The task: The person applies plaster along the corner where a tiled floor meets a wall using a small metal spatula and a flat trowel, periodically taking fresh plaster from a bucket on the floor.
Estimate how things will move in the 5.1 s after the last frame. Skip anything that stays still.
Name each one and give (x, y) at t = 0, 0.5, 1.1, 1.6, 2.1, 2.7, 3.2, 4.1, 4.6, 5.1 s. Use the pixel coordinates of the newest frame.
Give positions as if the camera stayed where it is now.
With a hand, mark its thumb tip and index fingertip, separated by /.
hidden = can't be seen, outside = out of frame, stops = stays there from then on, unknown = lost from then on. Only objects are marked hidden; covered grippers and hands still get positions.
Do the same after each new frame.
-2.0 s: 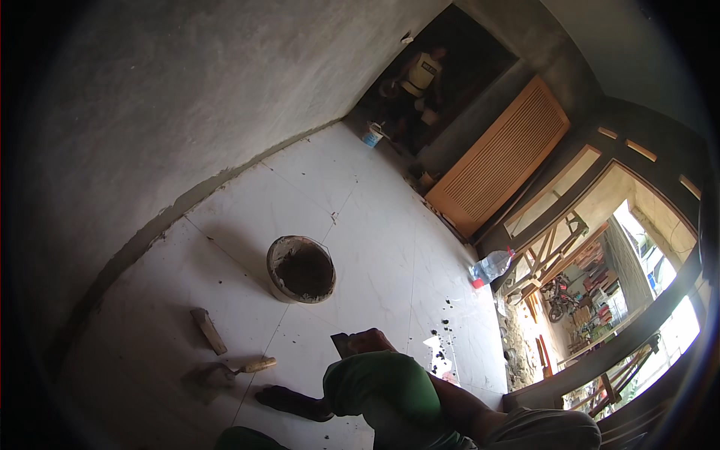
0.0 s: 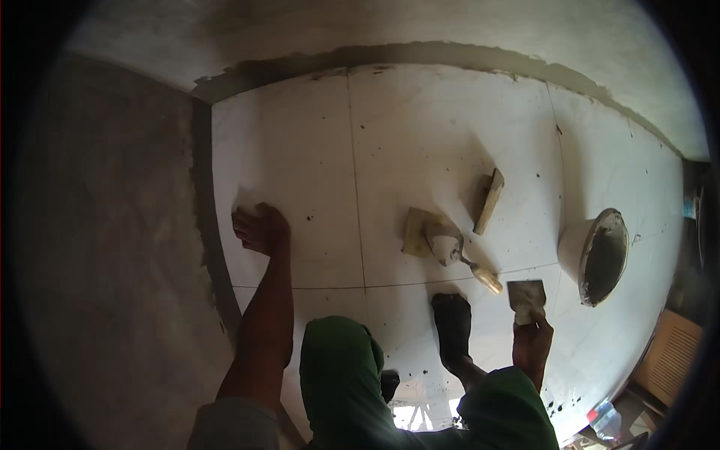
flat metal scraper: (526, 298) (408, 127) (367, 79) (363, 64) (317, 90) (294, 73) (270, 88) (224, 103) (215, 99) (216, 99)
right hand: (534, 314)/(535, 304) (429, 137)/(414, 133) (384, 85)/(372, 81) (374, 77)/(362, 71) (334, 93)/(322, 86) (306, 86)/(300, 82) (283, 95)/(279, 93) (238, 108)/(234, 106) (228, 107)/(226, 103) (228, 103)/(225, 96)

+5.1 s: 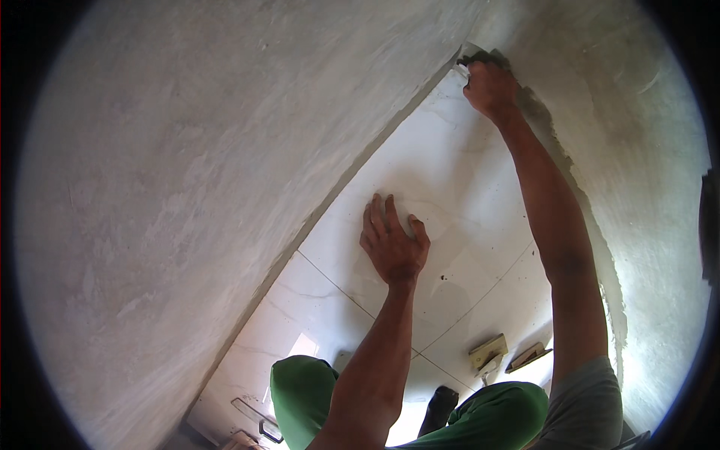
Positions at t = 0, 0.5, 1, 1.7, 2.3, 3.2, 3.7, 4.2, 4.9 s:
flat metal scraper: (466, 66) (464, 63) (463, 62) (479, 100) (450, 85) (469, 93) (451, 87) (440, 96) (441, 99)
right hand: (472, 86)/(474, 76) (471, 81)/(472, 71) (472, 78)/(473, 71) (487, 90)/(488, 93) (459, 74)/(459, 75) (484, 85)/(481, 86) (461, 77)/(459, 78) (451, 92)/(449, 94) (450, 88)/(446, 93)

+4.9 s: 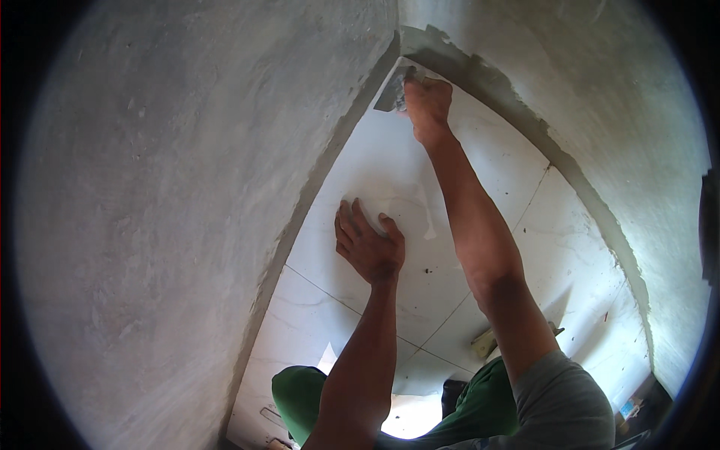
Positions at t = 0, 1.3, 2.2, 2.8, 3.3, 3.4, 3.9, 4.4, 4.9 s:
flat metal scraper: (394, 92) (384, 103) (369, 126) (389, 109) (396, 96) (425, 91) (455, 90) (466, 89) (442, 75)
right hand: (400, 78)/(399, 85) (391, 89)/(393, 94) (380, 113)/(378, 121) (396, 97)/(397, 100) (408, 83)/(406, 83) (431, 83)/(429, 77) (467, 110)/(460, 99) (471, 111)/(466, 103) (442, 96)/(441, 95)

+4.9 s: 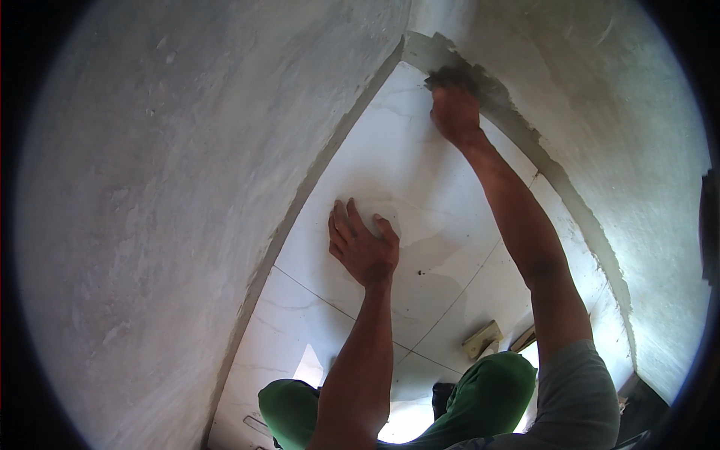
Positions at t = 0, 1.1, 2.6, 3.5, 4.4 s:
flat metal scraper: (439, 81) (408, 68) (519, 145) (539, 183) (553, 210)
right hand: (437, 101)/(435, 100) (408, 89)/(407, 90) (522, 165)/(518, 153) (546, 201)/(539, 184) (558, 226)/(552, 210)

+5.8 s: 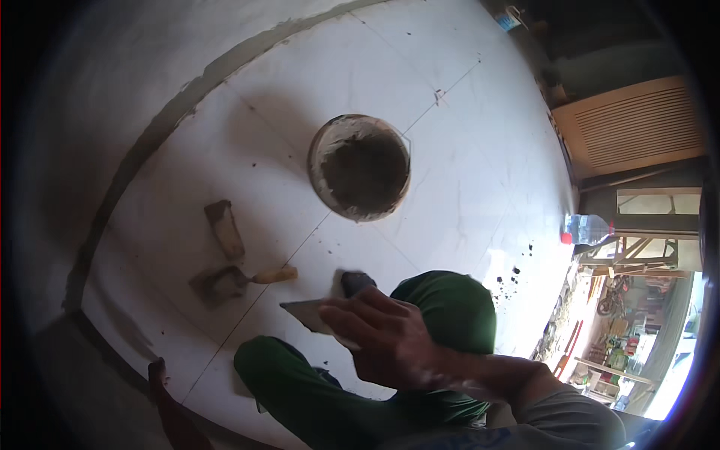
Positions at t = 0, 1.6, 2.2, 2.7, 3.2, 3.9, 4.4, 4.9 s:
flat metal scraper: (313, 315) (542, 73) (446, 24) outside outside (393, 3) (385, 1) (374, 7)
left hand: (157, 351)/(157, 358) (466, 225)/(457, 232) (433, 120)/(423, 123) (363, 29)/(349, 27) stops
right hand: (357, 334)/(329, 306) (549, 73)/(550, 85) (451, 22)/(447, 26) (433, 1)/(432, 3) outside (402, 3)/(401, 4) (393, 5)/(391, 5) (385, 10)/(379, 9)

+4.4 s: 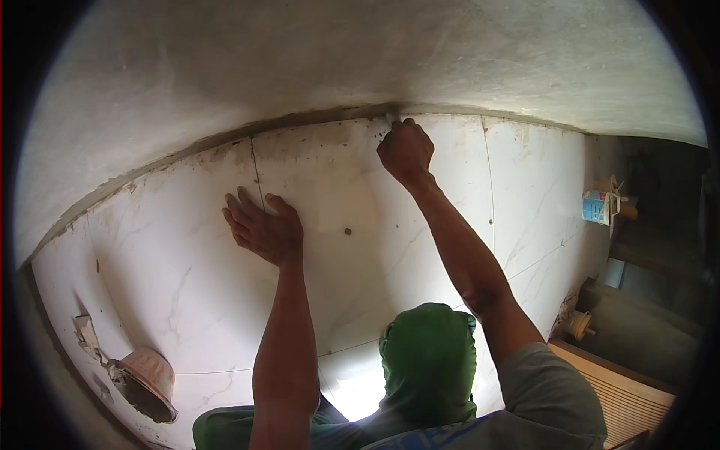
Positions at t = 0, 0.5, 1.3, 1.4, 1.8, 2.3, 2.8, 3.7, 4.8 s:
flat metal scraper: (391, 121) (340, 136) (359, 121) (346, 161) (378, 235) (363, 309) (374, 283) (193, 328) (156, 335)
wooden-handled pointed trowel: (97, 353) (97, 353) (97, 353) (97, 353) (97, 353) (97, 353) (97, 353) (97, 353) (90, 326)
right hand: (399, 138)/(401, 133) (357, 153)/(352, 145) (376, 139)/(358, 129) (370, 171)/(353, 165) (383, 236)/(383, 237) (368, 303)/(384, 300) (371, 283)/(382, 279) (182, 322)/(191, 317) (150, 318)/(150, 316)

